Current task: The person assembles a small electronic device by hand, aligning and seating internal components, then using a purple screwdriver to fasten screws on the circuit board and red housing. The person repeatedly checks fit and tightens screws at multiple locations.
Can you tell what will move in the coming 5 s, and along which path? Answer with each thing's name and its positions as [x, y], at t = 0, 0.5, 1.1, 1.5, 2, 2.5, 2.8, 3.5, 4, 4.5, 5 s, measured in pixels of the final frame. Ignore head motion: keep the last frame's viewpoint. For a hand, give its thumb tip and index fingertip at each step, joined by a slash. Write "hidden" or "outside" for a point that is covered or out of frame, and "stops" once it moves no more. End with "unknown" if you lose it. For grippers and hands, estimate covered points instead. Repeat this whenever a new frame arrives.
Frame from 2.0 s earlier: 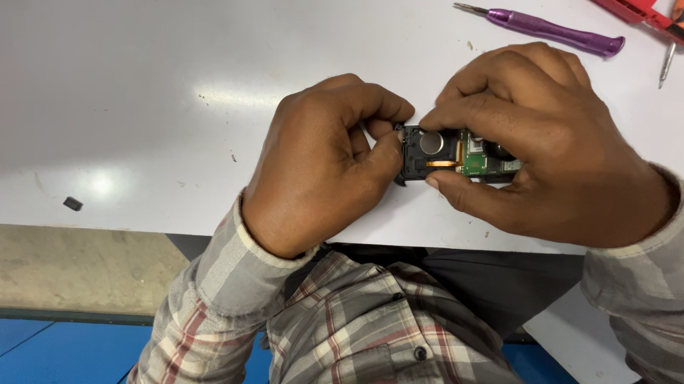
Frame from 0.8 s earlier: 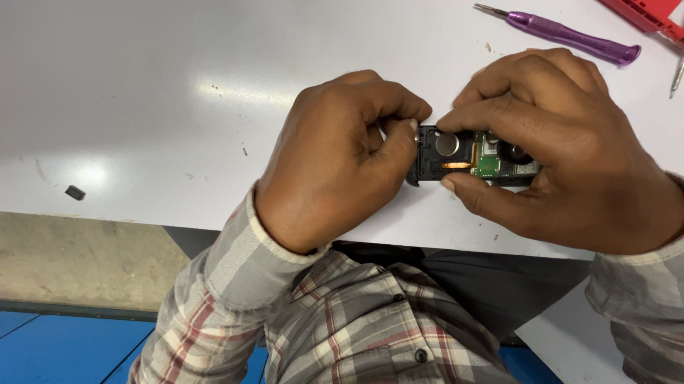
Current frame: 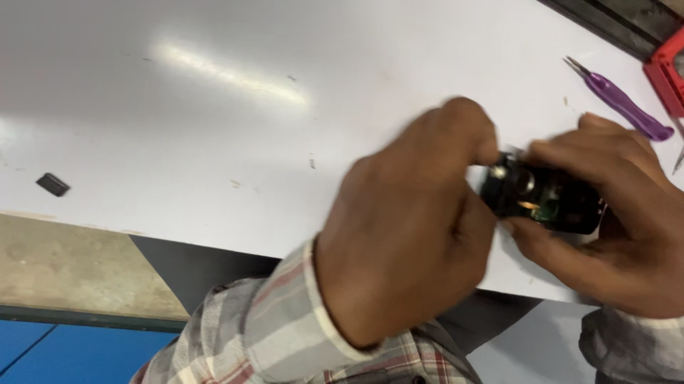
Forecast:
black phone chassis with green circuit board: [543, 195] [539, 199] [545, 202] [554, 196] [554, 190] [566, 197] [573, 201] [583, 213] [580, 213] [572, 212] [573, 215]
left hand: [467, 188]/[471, 160] [478, 224]/[481, 156] [484, 232]/[478, 168] [491, 229]/[480, 188] [490, 235]/[480, 185] [508, 225]/[511, 164] [497, 230]/[529, 118] [498, 235]/[538, 125] [503, 185]/[510, 163] [498, 177]/[494, 161] [500, 182]/[492, 167]
right hand: [505, 229]/[525, 137] [544, 239]/[579, 153] [545, 232]/[599, 155] [550, 220]/[611, 144] [549, 216]/[606, 132] [527, 215]/[584, 144] [520, 224]/[568, 160] [530, 230]/[566, 174] [533, 233]/[565, 178] [531, 233]/[560, 180] [534, 236]/[574, 181]

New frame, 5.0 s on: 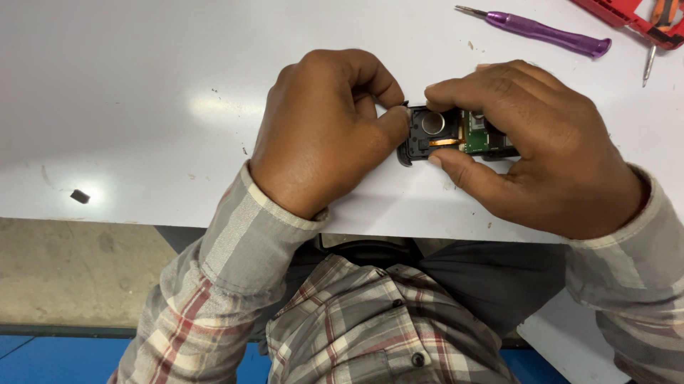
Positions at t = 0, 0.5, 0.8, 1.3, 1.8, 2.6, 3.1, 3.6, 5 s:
black phone chassis with green circuit board: [466, 133] [463, 136] [463, 132] [468, 127] [460, 129] [449, 133] [446, 133] [444, 132] [450, 134]
left hand: [397, 119]/[387, 107] [398, 115]/[397, 97] [402, 114]/[402, 96] [433, 132]/[405, 97] [429, 139]/[403, 101] [420, 145]/[405, 106] [420, 143]/[404, 109] [415, 145]/[402, 106] [430, 147]/[408, 107]
right hand: [437, 162]/[437, 98] [430, 170]/[432, 106] [430, 169]/[427, 105] [452, 165]/[457, 95] [473, 157]/[457, 143] [463, 167]/[449, 143] [459, 172]/[448, 139] [443, 159]/[448, 144] [468, 139]/[446, 116]

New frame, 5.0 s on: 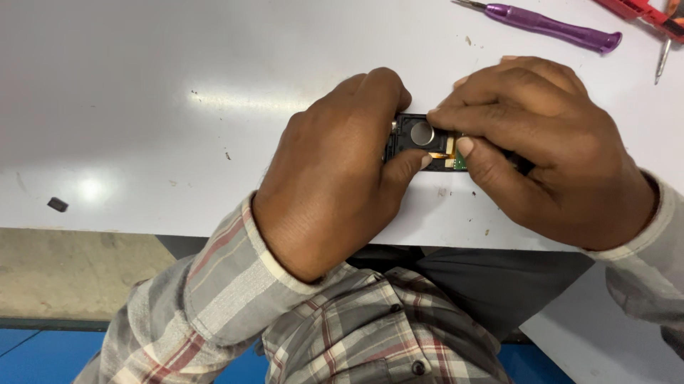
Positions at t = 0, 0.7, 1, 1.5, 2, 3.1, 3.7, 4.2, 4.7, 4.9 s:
black phone chassis with green circuit board: [451, 145] [455, 141] [459, 139] [463, 136] [459, 138] [473, 127] [475, 128] [473, 132] stops
left hand: [427, 159]/[402, 115] [391, 164]/[392, 92] [377, 153]/[387, 93] [389, 126]/[399, 102] [392, 130]/[399, 113] [417, 128]/[421, 114] [408, 164]/[408, 91] [407, 160]/[405, 99] [407, 172]/[406, 100] [406, 177]/[406, 97]
right hand: [470, 149]/[446, 124] [472, 146]/[442, 110] [432, 187]/[438, 102] [431, 171]/[456, 97] [426, 167]/[445, 107] [450, 123]/[468, 111] [467, 117]/[469, 98] [461, 132]/[465, 91] stops

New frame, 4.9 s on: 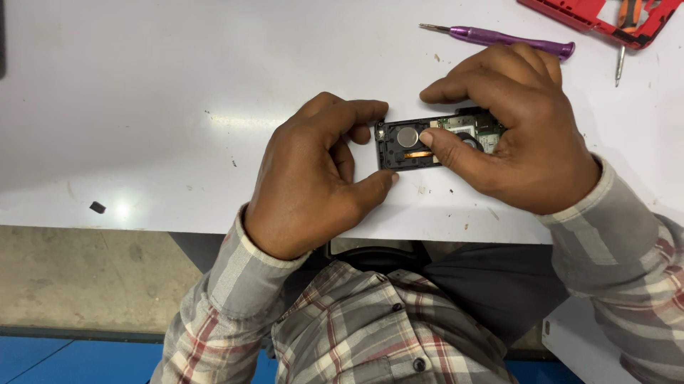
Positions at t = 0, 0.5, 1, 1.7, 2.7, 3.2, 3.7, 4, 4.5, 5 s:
purple screwdriver: [500, 38] [500, 38] [500, 38] [502, 32] [681, 18] outside outside outside outside outside
tiny black screw: hidden [476, 95] [476, 95] hidden hidden hidden outside outside outside [490, 35]
left hand: [385, 182]/[381, 112] [387, 191]/[381, 112] [377, 184]/[373, 112] [383, 188]/[379, 97] [466, 97]/[474, 81] [495, 48]/[485, 50] outside/[486, 11] outside/[479, 16] outside/[477, 3] outside
right hand: [433, 138]/[435, 103] [526, 69]/[511, 56] [593, 21]/[591, 4] [488, 92]/[488, 64] outside outside outside outside outside outside

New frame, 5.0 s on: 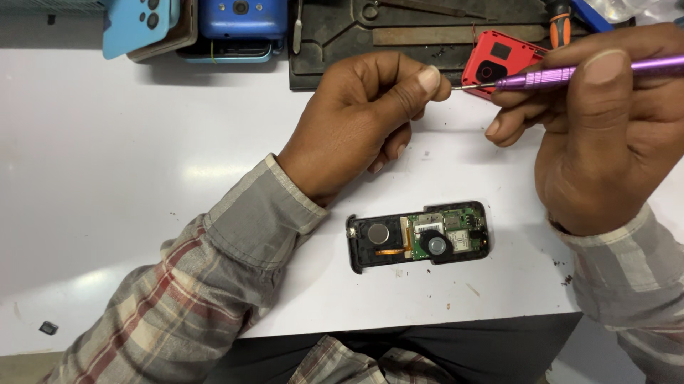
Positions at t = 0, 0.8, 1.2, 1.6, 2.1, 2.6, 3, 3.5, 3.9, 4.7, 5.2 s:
purple screwdriver: [574, 75] [552, 112] [540, 120] [544, 117] [551, 114] [570, 124] [570, 126] [573, 124] [572, 124] [577, 121] [550, 158]
tiny black screw: [448, 137] [452, 194] [452, 194] [452, 194] [454, 192] [451, 190] [452, 177] [455, 174] [453, 173] [455, 171] [422, 200]
left hand: [433, 81]/[437, 100] [433, 128]/[434, 106] [432, 131]/[436, 107] [433, 134]/[435, 107] [435, 134]/[437, 108] [425, 149]/[442, 132] [436, 187]/[443, 174] [440, 183]/[439, 178] [442, 180]/[439, 176] [445, 183]/[446, 171] [413, 127]/[426, 113]
right hand: [612, 75]/[558, 83] [515, 108]/[512, 139] [504, 116]/[501, 144] [509, 112]/[504, 142] [513, 112]/[508, 141] [552, 109]/[538, 140] [583, 97]/[556, 132] [581, 96]/[558, 129] [573, 106]/[559, 127] [566, 107]/[557, 130] [541, 146]/[536, 143]

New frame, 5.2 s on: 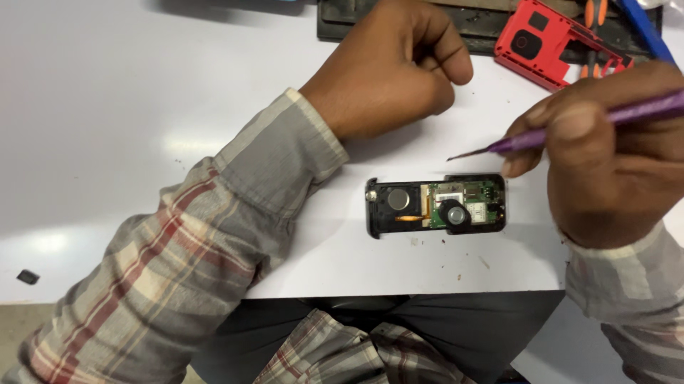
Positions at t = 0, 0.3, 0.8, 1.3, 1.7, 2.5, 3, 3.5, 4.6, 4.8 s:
purple screwdriver: [582, 125] [530, 154] [504, 160] [494, 162] [491, 167] [484, 172] [479, 174] [444, 166] [438, 144] [426, 147]
left hand: [438, 93]/[453, 79] [443, 80]/[450, 67] [446, 80]/[452, 69] [446, 81]/[453, 69] [445, 83]/[453, 70] [446, 81]/[447, 77] [444, 86]/[451, 77] [385, 171]/[395, 149] [404, 186]/[401, 160] [385, 222]/[397, 120]
right hand: [583, 108]/[568, 111] [473, 164]/[480, 150] [446, 169]/[454, 157] [437, 171]/[449, 161] [433, 177]/[446, 167] [425, 179]/[438, 169] [401, 181]/[442, 179] [377, 196]/[418, 173] [407, 163]/[472, 145] [406, 178]/[443, 118]

